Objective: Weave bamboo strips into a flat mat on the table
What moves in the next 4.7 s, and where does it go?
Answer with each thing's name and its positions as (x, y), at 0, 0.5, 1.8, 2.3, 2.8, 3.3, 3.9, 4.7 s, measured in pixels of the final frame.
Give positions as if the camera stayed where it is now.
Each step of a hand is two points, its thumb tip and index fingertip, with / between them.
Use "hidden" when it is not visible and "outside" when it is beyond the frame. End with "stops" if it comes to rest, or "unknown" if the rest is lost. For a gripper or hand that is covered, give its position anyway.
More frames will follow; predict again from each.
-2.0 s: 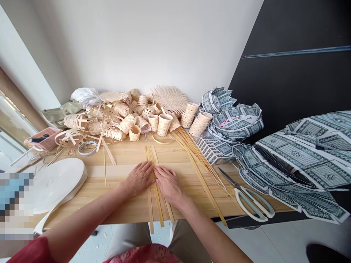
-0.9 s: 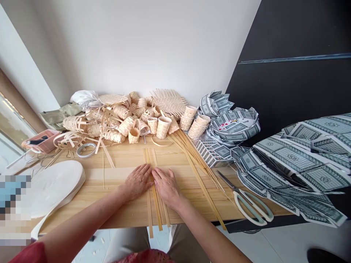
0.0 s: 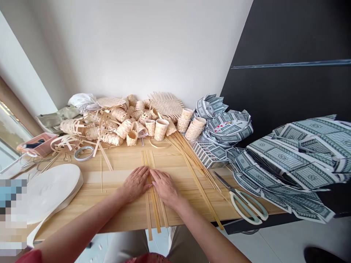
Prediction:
left hand: (152, 185)/(151, 171) (151, 177)/(151, 172) (154, 170)/(152, 177) (154, 172)/(152, 178) (154, 172)/(151, 178) (155, 173)/(149, 181) stops
right hand: (154, 181)/(148, 171) (155, 178)/(150, 168) (157, 174)/(154, 177) (157, 175)/(154, 179) (155, 174)/(156, 181) (153, 175)/(157, 183) stops

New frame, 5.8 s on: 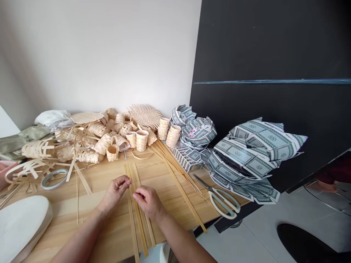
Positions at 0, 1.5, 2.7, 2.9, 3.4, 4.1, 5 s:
left hand: (131, 180)/(128, 188) (136, 194)/(136, 181) (131, 205)/(131, 189) (131, 205)/(132, 189) (137, 205)/(136, 189) stops
right hand: (135, 194)/(138, 201) (144, 207)/(138, 195) (144, 205)/(137, 195) (144, 206)/(137, 195) (140, 203)/(134, 191) (140, 206)/(135, 194) (139, 207)/(135, 194)

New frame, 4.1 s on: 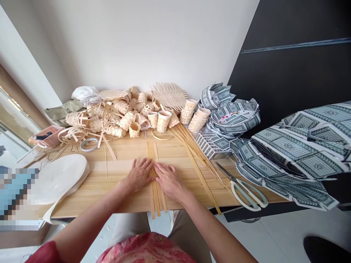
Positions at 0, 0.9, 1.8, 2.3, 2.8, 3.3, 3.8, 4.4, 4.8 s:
flat yellow bamboo strip: (200, 175) (200, 175) (200, 175) (200, 175) (200, 171) (201, 168) (204, 173) (205, 172) (204, 168)
left hand: (154, 176)/(155, 164) (154, 177)/(153, 164) (152, 173)/(156, 163) (158, 182)/(162, 169) (159, 186)/(162, 171) (162, 174)/(165, 163) (194, 156)/(193, 157) stops
right hand: (157, 176)/(153, 166) (156, 177)/(153, 167) (161, 171)/(154, 164) (172, 174)/(164, 170) (200, 176)/(200, 175) (204, 173)/(201, 177) (202, 172)/(198, 173) (201, 170)/(201, 173) (202, 170)/(201, 174)

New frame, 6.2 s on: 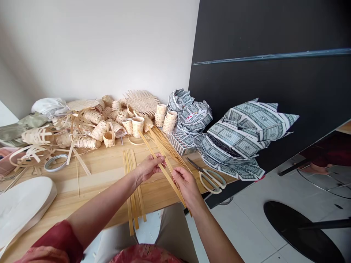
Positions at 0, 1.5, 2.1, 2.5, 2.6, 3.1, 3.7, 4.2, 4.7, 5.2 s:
flat yellow bamboo strip: (161, 166) (147, 149) (138, 142) (135, 143) (137, 143) (138, 146) (151, 152) (151, 151) (153, 154) (146, 152)
flat yellow bamboo strip: (171, 169) (170, 158) (174, 171) (174, 172) (173, 173) (173, 174) (174, 190) (174, 189) (179, 193) (173, 193)
left hand: (167, 157)/(164, 161) (157, 143)/(161, 148) (149, 136)/(157, 140) (145, 135)/(151, 139) (148, 136)/(152, 142) (149, 138)/(156, 145) (167, 147)/(164, 154) (168, 151)/(164, 158) (169, 151)/(168, 157) (157, 142)/(155, 148)
right hand: (171, 169)/(171, 174) (179, 170)/(173, 166) (179, 173)/(173, 172) (177, 175)/(173, 173) (175, 175)/(172, 171) (172, 174)/(167, 173) (168, 143)/(167, 144) (167, 145)/(169, 152) (166, 146)/(165, 151) (198, 139)/(193, 142)

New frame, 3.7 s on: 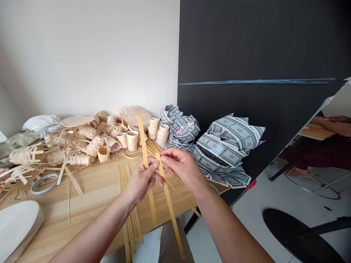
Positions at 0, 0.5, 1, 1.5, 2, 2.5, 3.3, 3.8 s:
flat yellow bamboo strip: (146, 167) (146, 166) (148, 168) (142, 167) (146, 171) (154, 173) (157, 191) (157, 191)
thin yellow bamboo strip: hidden hidden hidden (206, 176) (219, 225) (196, 200) (187, 210) (201, 215)
left hand: (161, 161)/(158, 168) (161, 165)/(159, 172) (163, 164)/(162, 171) (151, 156)/(150, 162) (146, 154)/(147, 155) (151, 151)/(157, 152) (135, 172)/(138, 174) (160, 189)/(162, 184)
right hand: (161, 157)/(160, 158) (160, 159)/(163, 166) (160, 160)/(159, 165) (188, 152)/(184, 155) (174, 185)/(171, 191) (174, 177)/(167, 176) (165, 196)/(166, 201) (168, 190)/(166, 186)

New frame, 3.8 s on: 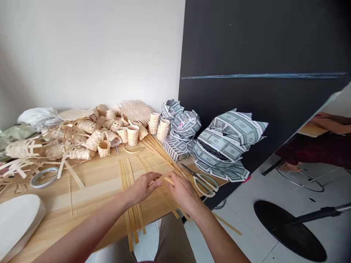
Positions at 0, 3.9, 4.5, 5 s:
thin yellow bamboo strip: (202, 206) (175, 182) (167, 187) (165, 193)
left hand: (162, 182)/(163, 178) (142, 184)/(147, 177) (136, 188)/(136, 175) (137, 190)/(137, 177)
right hand: (169, 183)/(167, 179) (171, 177)/(167, 179) (162, 184)/(157, 185) (161, 190)/(151, 184)

